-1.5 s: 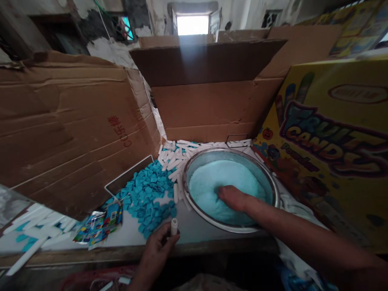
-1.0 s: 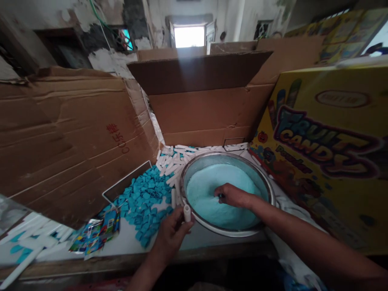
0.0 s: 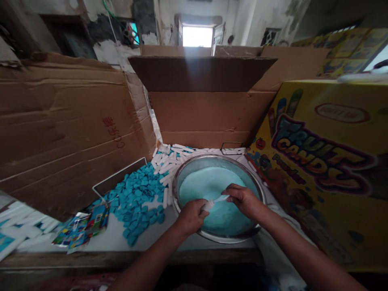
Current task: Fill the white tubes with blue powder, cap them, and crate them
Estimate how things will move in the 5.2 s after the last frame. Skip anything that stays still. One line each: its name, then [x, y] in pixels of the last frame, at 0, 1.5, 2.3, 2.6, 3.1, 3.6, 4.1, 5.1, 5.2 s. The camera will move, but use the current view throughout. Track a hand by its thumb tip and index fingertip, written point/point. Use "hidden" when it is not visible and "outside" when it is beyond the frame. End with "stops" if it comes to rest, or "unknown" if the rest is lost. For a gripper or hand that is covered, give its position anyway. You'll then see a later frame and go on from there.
white plastic tube: [207, 207] [207, 206] [215, 205] [213, 210] [122, 210] [122, 231] [139, 247] [143, 260] [139, 259]
small white scoop: [221, 198] [217, 195] [222, 215] stops
blue cap: hidden hidden hidden hidden hidden [148, 220] [144, 237] [146, 254] [143, 252]
left hand: [207, 213]/[210, 209] [206, 214]/[208, 213] [211, 218]/[215, 207] [211, 218]/[213, 208] [128, 216]/[130, 208] [125, 238]/[129, 230] [139, 254]/[144, 249] [141, 267]/[148, 258] [138, 266]/[144, 258]
right hand: [227, 197]/[218, 197] [223, 194]/[213, 195] [229, 206]/[223, 204] [225, 207]/[224, 210] [164, 228]/[152, 227] [154, 225]/[145, 225] [143, 234]/[149, 234] [142, 253]/[148, 253] [141, 249]/[143, 251]

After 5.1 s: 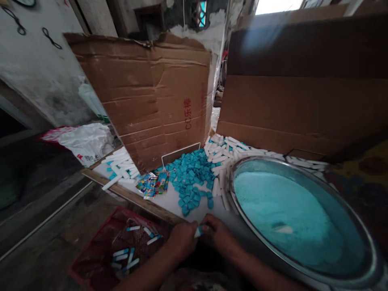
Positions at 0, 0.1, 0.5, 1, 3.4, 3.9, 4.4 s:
white plastic tube: [197, 233] [194, 230] [176, 215] [175, 214] hidden hidden hidden
blue cap: [200, 230] [198, 226] [181, 208] [180, 207] hidden hidden hidden
left hand: [194, 237]/[198, 233] [191, 234]/[195, 230] [182, 217]/[179, 219] [182, 215]/[180, 218] [194, 205]/[199, 200] unknown
right hand: [200, 228]/[204, 230] [200, 224]/[200, 227] [209, 197]/[203, 196] [196, 204]/[195, 201] [207, 236]/[202, 236] unknown

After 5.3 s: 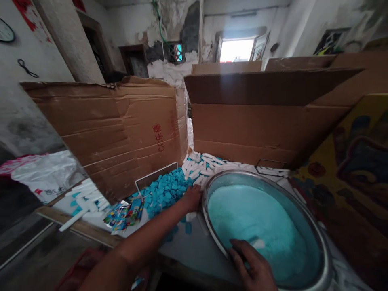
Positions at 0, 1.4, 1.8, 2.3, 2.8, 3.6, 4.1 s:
small white scoop: [258, 243] [258, 243] [254, 243] [251, 246] hidden hidden [244, 229]
white plastic tube: hidden [202, 259] [207, 252] [198, 252] [193, 251] [200, 248] [212, 239]
left hand: [200, 204]/[203, 196] [201, 256]/[204, 248] [209, 249]/[211, 243] [199, 248]/[202, 243] [195, 249]/[197, 243] [203, 246]/[205, 241] [217, 244]/[216, 243]
right hand: [233, 253]/[227, 245] [228, 265]/[221, 259] [265, 243]/[259, 245] [264, 251]/[257, 252] [235, 223]/[234, 234] [249, 236]/[245, 240] [247, 234]/[240, 232]

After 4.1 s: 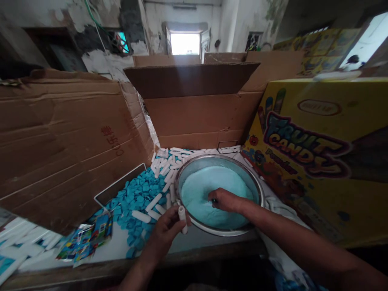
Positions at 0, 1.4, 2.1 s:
white plastic tube: [182, 218] [208, 205] [209, 204]
left hand: [186, 220]/[187, 220] [209, 209]/[211, 206] [209, 210]/[211, 204]
right hand: [215, 204]/[210, 205] [224, 191]/[218, 196] [224, 192]/[218, 197]

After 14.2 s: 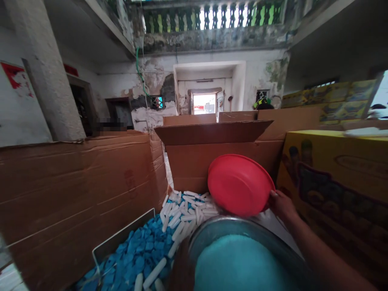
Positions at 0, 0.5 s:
red plastic basin: [241, 186] [254, 184]
right hand: [268, 191]/[269, 194] [277, 205]/[279, 205]

